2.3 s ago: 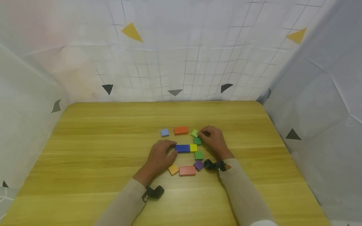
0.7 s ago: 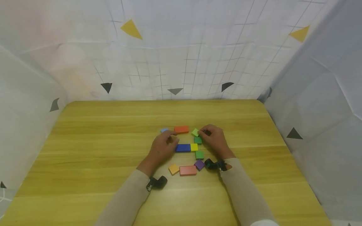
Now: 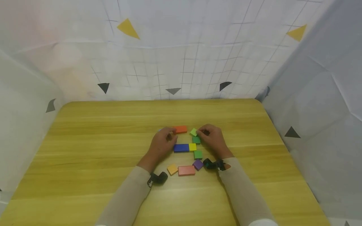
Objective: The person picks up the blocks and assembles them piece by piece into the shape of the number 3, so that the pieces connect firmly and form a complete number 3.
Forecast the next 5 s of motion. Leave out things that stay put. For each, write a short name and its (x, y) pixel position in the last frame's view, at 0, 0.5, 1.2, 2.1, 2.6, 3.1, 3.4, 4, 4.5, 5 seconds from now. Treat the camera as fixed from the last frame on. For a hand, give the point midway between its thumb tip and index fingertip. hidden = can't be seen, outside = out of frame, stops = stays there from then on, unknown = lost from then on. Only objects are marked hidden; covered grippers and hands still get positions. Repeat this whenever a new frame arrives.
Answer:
left hand: (180, 134) (181, 131) (180, 130) (182, 131) (183, 131) (183, 131) (183, 131) (181, 130) (177, 129) (173, 127)

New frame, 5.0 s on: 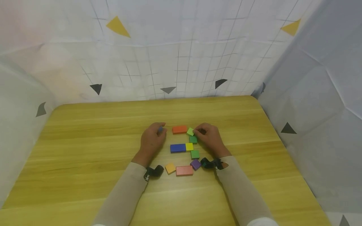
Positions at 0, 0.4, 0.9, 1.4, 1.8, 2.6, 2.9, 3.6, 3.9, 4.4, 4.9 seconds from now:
light blue square block: (160, 130) (160, 129) (159, 129) (159, 134) (159, 133) (163, 132) (165, 132) (165, 131) stops

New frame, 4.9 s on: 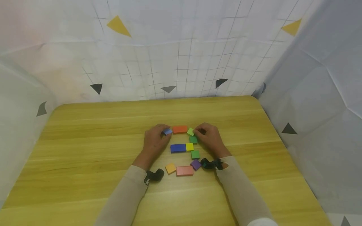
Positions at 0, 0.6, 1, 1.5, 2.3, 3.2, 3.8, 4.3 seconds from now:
left hand: (174, 130) (175, 131) (175, 131) (175, 131) (175, 131) (167, 132) (161, 140) (158, 149)
right hand: (198, 131) (198, 131) (198, 131) (198, 131) (198, 131) (201, 131) (206, 134) (208, 140)

